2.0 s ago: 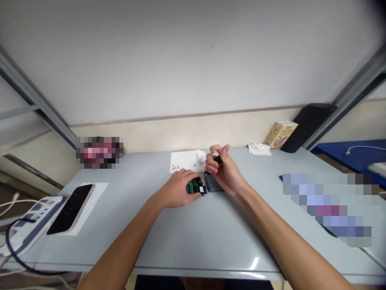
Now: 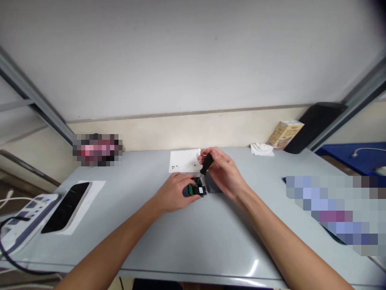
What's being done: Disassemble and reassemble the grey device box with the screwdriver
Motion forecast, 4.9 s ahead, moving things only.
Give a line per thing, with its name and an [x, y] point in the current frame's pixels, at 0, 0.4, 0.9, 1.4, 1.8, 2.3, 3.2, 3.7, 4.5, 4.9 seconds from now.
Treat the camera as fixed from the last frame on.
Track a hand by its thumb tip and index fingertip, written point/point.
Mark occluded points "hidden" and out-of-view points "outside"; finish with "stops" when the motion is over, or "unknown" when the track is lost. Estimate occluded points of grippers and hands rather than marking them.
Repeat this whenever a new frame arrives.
black and yellow screwdriver: [206, 167] [207, 165] [208, 165] [206, 167] [208, 165] [208, 164] [220, 159] [214, 159] [209, 162] [204, 164]
tiny black screw: [195, 165] [195, 165] [195, 165] [195, 165] [195, 165] [195, 165] [195, 165] [195, 166] [183, 171] [183, 175]
left hand: [199, 196]/[196, 189] [199, 196]/[196, 188] [199, 196]/[196, 188] [199, 196]/[195, 188] [199, 196]/[196, 187] [200, 196]/[196, 187] [195, 194]/[198, 187] [192, 183]/[197, 179] [183, 171]/[183, 173] [182, 174]/[183, 176]
right hand: [212, 149]/[209, 154] [216, 146]/[208, 152] [216, 147]/[210, 154] [211, 151]/[207, 154] [216, 144]/[207, 153] [206, 152]/[205, 159] [226, 142]/[222, 155] [216, 147]/[215, 156] [218, 145]/[213, 157] [205, 154]/[207, 154]

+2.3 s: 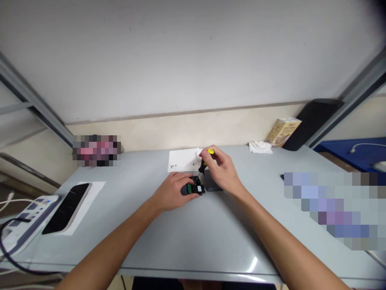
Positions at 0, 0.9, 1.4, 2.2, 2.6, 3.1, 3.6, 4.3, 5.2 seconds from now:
black and yellow screwdriver: [205, 163] [217, 158] [212, 158] [207, 161] [202, 163] [197, 164] [196, 165] [190, 166] [184, 161]
tiny black screw: [194, 164] [194, 164] [193, 165] [181, 171] [181, 175] [182, 179] hidden hidden hidden
left hand: [198, 195]/[195, 186] [194, 193]/[197, 186] [190, 182]/[195, 178] [181, 171]/[182, 173] [181, 174]/[182, 176] [176, 170]/[179, 177] [180, 173]/[180, 183] stops
right hand: [203, 151]/[202, 158] [223, 141]/[219, 154] [213, 146]/[213, 155] [215, 145]/[211, 157] [203, 153]/[205, 154] [199, 156]/[199, 154] [198, 157]/[198, 155] [193, 164]/[183, 154] [183, 154]/[183, 146]

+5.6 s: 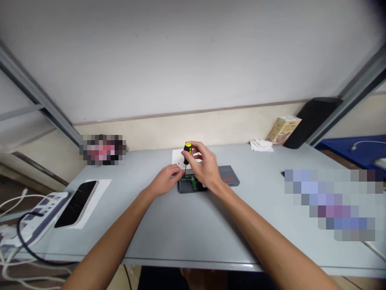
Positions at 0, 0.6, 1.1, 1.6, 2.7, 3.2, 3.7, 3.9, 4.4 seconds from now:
black and yellow screwdriver: [186, 158] [189, 159] [194, 155] [197, 152] [199, 150] [195, 156] [191, 159] [190, 160] [186, 163]
left hand: [184, 171]/[183, 179] [185, 170]/[184, 179] [184, 175]/[186, 176] [184, 171]/[185, 175] [184, 168]/[184, 171] [179, 170]/[183, 172] [181, 173]/[185, 177] stops
right hand: [184, 152]/[185, 145] [191, 154]/[186, 146] [198, 146]/[196, 140] [203, 143]/[202, 138] [205, 140]/[205, 135] [196, 147]/[196, 141] [192, 151]/[192, 145] [190, 153]/[189, 146] [188, 160]/[179, 157]

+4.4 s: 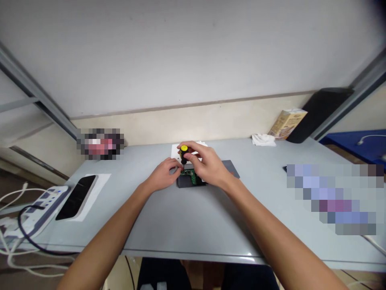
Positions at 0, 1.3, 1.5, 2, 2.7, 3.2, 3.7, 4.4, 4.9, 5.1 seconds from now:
black and yellow screwdriver: [184, 158] [191, 155] [191, 155] [189, 156] [188, 154] [192, 153] [188, 156] [188, 155] [190, 154] [191, 156]
right hand: [187, 154]/[177, 151] [187, 144]/[191, 146] [187, 144]/[189, 148] [183, 149]/[184, 152] [192, 136]/[179, 142] [197, 133]/[187, 139] [194, 135]/[186, 145] [191, 137]/[181, 141] [196, 134]/[185, 140] [187, 141]/[191, 147]

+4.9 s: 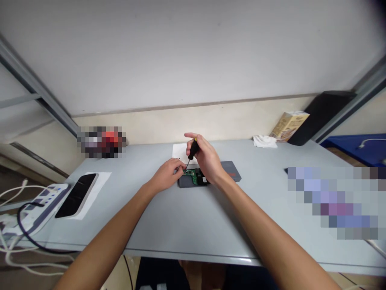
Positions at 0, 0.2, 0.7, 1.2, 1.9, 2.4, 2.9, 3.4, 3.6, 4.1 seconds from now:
right hand: [199, 133]/[187, 139] [190, 140]/[193, 146] [188, 141]/[194, 146] [188, 143]/[194, 147] [204, 131]/[191, 137] [200, 133]/[191, 138] [193, 138]/[180, 145] [185, 143]/[194, 146] [196, 136]/[193, 141] [200, 133]/[191, 141]

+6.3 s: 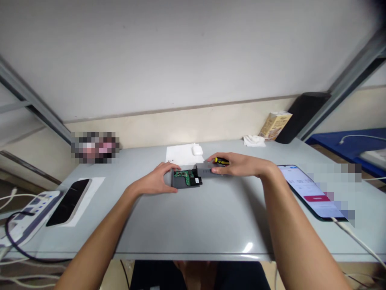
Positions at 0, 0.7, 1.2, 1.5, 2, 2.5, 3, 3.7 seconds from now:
black and yellow screwdriver: [220, 161] [212, 164] [204, 166] [201, 166] [196, 168] [221, 141] [196, 149] [199, 145]
grey vented device cover: [210, 169] [203, 173] [200, 177] [197, 178] [192, 179] [192, 177] [191, 170] [188, 165]
left hand: [177, 192]/[181, 171] [177, 191]/[181, 171] [180, 193]/[183, 172] [182, 192]/[184, 170] [184, 192]/[185, 168] [184, 187]/[186, 170] [180, 170]/[180, 179] [174, 161]/[178, 170]
right hand: [212, 173]/[207, 165] [206, 181]/[201, 168] [206, 190]/[199, 171] [203, 191]/[196, 172] [195, 191]/[190, 173] [219, 132]/[216, 130] [200, 142]/[199, 142] [207, 137]/[205, 139]

